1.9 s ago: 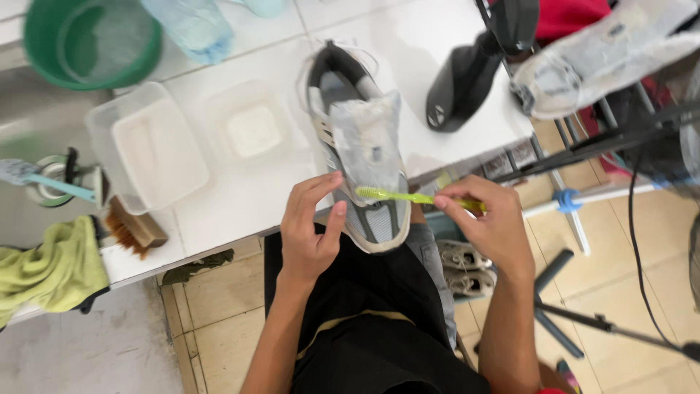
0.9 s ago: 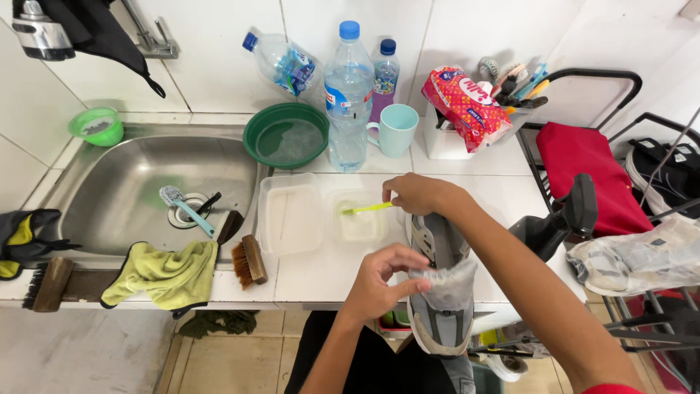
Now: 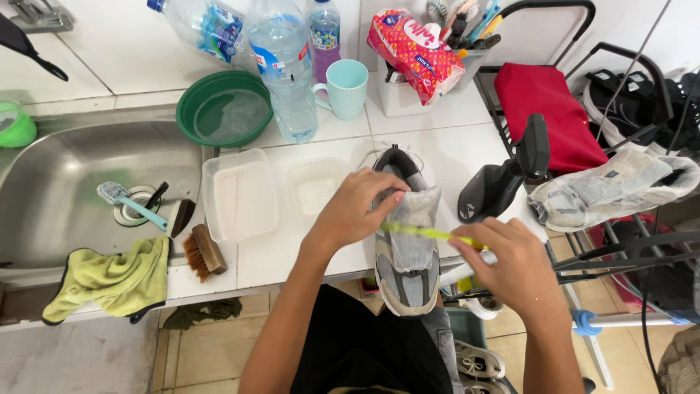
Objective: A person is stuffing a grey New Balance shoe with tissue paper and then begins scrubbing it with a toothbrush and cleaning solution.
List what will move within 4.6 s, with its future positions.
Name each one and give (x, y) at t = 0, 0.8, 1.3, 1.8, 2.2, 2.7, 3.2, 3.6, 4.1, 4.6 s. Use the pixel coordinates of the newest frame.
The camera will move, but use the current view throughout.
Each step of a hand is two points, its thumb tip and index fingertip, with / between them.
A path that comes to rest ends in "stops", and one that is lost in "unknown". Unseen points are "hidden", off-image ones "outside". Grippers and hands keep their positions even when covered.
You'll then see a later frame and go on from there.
yellow-green toothbrush: (435, 234) (324, 194) (463, 262) (455, 282) (447, 278) (450, 266) (361, 221) (349, 211) (459, 239) (452, 259)
grey New Balance shoe: (405, 232) (405, 222) (405, 222) (411, 231) (420, 226) (412, 227) (403, 206) (403, 206) (405, 229) (413, 229)
left hand: (406, 195)/(407, 192) (293, 289)/(298, 287) (394, 196)/(397, 177) (429, 211)/(427, 192) (413, 227)/(416, 200) (409, 222)/(414, 192) (341, 143)/(357, 123) (311, 183)/(320, 168) (408, 205)/(407, 192) (424, 220)/(425, 200)
right hand: (452, 241)/(449, 236) (352, 225)/(338, 212) (478, 272)/(475, 263) (469, 288)/(466, 283) (465, 287)/(459, 285) (474, 281)/(463, 279) (386, 243)/(381, 231) (377, 234)/(369, 216) (471, 250)/(466, 243) (463, 266)/(460, 260)

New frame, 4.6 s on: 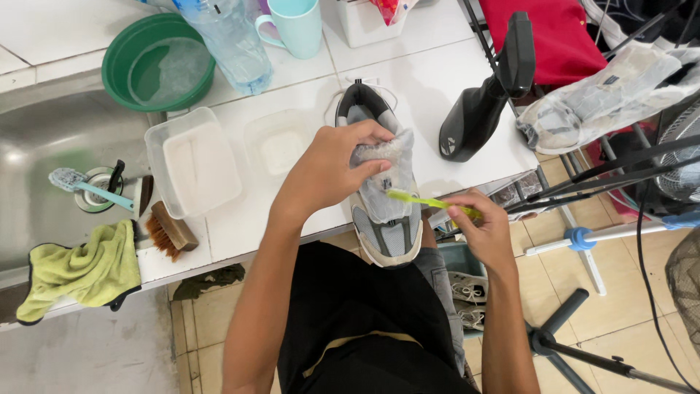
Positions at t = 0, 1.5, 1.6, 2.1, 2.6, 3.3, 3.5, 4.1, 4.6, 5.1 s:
yellow-green toothbrush: (433, 202) (452, 226) (478, 292) (463, 278) (433, 277) (470, 242) (460, 262) (496, 259) (460, 217) (283, 157)
left hand: (390, 165)/(391, 141) (395, 322)/(402, 306) (397, 319)/(401, 314) (394, 313)/(396, 310) (398, 309)/(398, 307) (399, 312)/(399, 310) (396, 309)/(397, 310) (380, 270)/(390, 272) (382, 161)/(375, 129) (310, 267)/(314, 261)
right hand: (445, 208)/(441, 202) (478, 236)/(471, 225) (503, 299)/(493, 290) (488, 284)/(481, 274) (454, 270)/(448, 266) (488, 254)/(483, 248) (479, 273)/(476, 262) (512, 268)/(501, 262) (473, 224)/(473, 218) (312, 195)/(301, 180)

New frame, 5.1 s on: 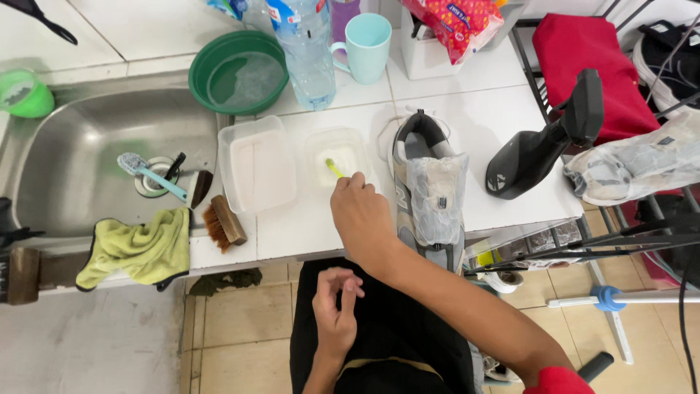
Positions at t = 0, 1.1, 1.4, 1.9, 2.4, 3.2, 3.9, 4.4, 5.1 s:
yellow-green toothbrush: (339, 174) (346, 193) stops
white tissue sheet: hidden outside outside (437, 198) (399, 349) (434, 328) (431, 312) (433, 308) (429, 334)
red tissue pack: (455, 24) (441, 1) outside (446, 25) (446, 25) (446, 25) hidden hidden hidden
left hand: (349, 280)/(353, 276) (431, 49)/(438, 36) outside (434, 215)/(423, 198) (408, 360)/(405, 349) (407, 315)/(406, 303) (379, 292)/(384, 292) (443, 308)/(443, 294) (402, 305)/(424, 331)
right hand: (357, 213)/(351, 197) outside outside (477, 214)/(450, 182) (427, 360)/(417, 325) (455, 320)/(461, 317) (465, 317)/(460, 298) (449, 326)/(447, 279) (457, 317)/(464, 334)

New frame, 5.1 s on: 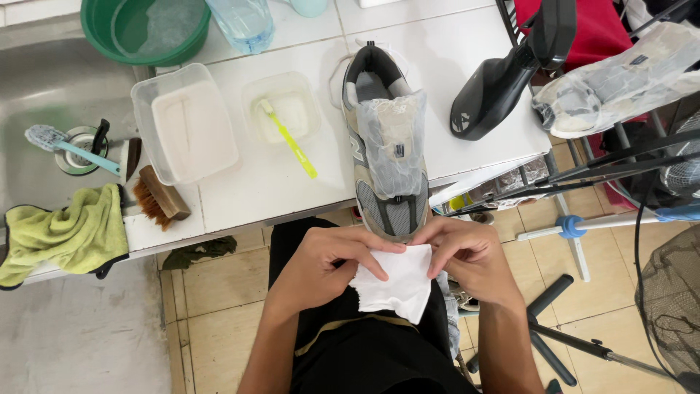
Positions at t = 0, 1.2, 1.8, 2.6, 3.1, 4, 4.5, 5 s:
yellow-green toothbrush: (289, 139) (289, 139) (289, 139) (289, 139) (289, 139) (286, 135) (310, 133) (471, 227)
white tissue sheet: (394, 280) (401, 249) (403, 252) (390, 233) (394, 228) (400, 240) (395, 233) (398, 227)
left hand: (363, 254)/(386, 278) (387, 258)/(370, 225) (377, 242)/(373, 231) (385, 219)/(363, 206) (382, 222)/(379, 206) (368, 220)/(366, 208) (371, 228)/(370, 210) (379, 221)/(364, 199)
right hand: (422, 259)/(431, 276) (421, 245)/(424, 249) (431, 242)/(435, 242) (413, 228)/(431, 226) (412, 209)/(414, 200) (289, 176)/(298, 142) (345, 145)/(340, 139) (484, 237)/(482, 230)

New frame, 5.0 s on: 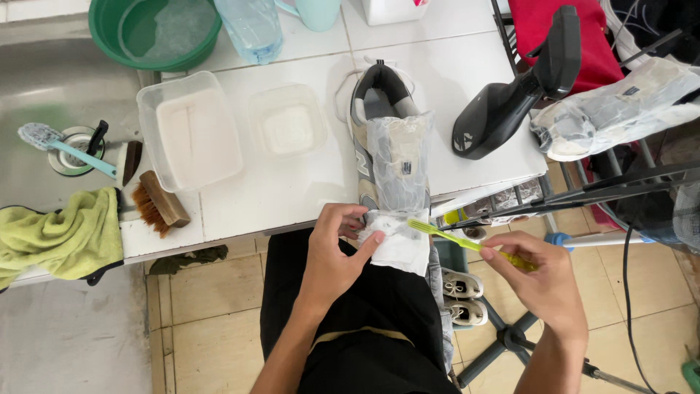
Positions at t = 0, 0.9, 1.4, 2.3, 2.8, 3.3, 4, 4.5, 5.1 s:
yellow-green toothbrush: (470, 244) (323, 146) (325, 143) (296, 130) (454, 223) (429, 233) (444, 247) (289, 147) (415, 251)
left hand: (381, 234)/(367, 212) (348, 264)/(350, 266) (409, 288)/(400, 273) (351, 261)/(360, 269) (333, 247)/(342, 236) (361, 251)/(361, 231) (370, 247)/(355, 230) (348, 249)/(342, 238) (335, 249)/(346, 235)
right hand: (483, 254)/(481, 247) (350, 160)/(347, 153) (362, 169)/(348, 152) (329, 156)/(319, 141) (474, 229)/(470, 225) (450, 237)/(449, 232) (461, 252)/(457, 241) (324, 161)/(320, 154) (437, 252)/(439, 248)

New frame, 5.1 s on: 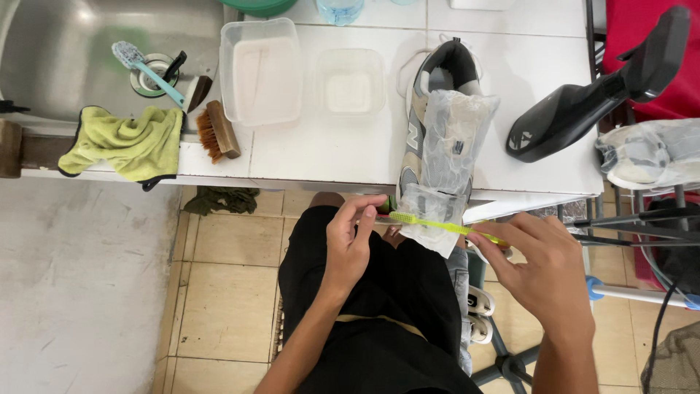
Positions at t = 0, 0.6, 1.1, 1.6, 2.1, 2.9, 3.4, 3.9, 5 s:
yellow-green toothbrush: (451, 228) (420, 224) (464, 231) (397, 97) (515, 204) (471, 229) (480, 222) (490, 228) (495, 223)
white tissue sheet: (430, 219) (430, 219) (430, 219) (430, 219) (430, 216) (438, 210) (446, 215) (434, 216) (434, 216)
left hand: (372, 207)/(385, 199) (363, 211)/(381, 199) (362, 215)/(379, 200) (399, 249)/(403, 245) (431, 243)/(433, 246) (444, 250)/(455, 242) (435, 225)/(441, 200) (409, 217)/(415, 188) (406, 233)/(402, 193)
right hand: (473, 235)/(475, 232) (435, 231)/(448, 231) (473, 235)/(473, 231) (416, 107)/(411, 102) (525, 207)/(531, 207) (480, 237)/(472, 237) (494, 228)/(493, 228) (500, 233)/(503, 230) (512, 236)/(505, 236)

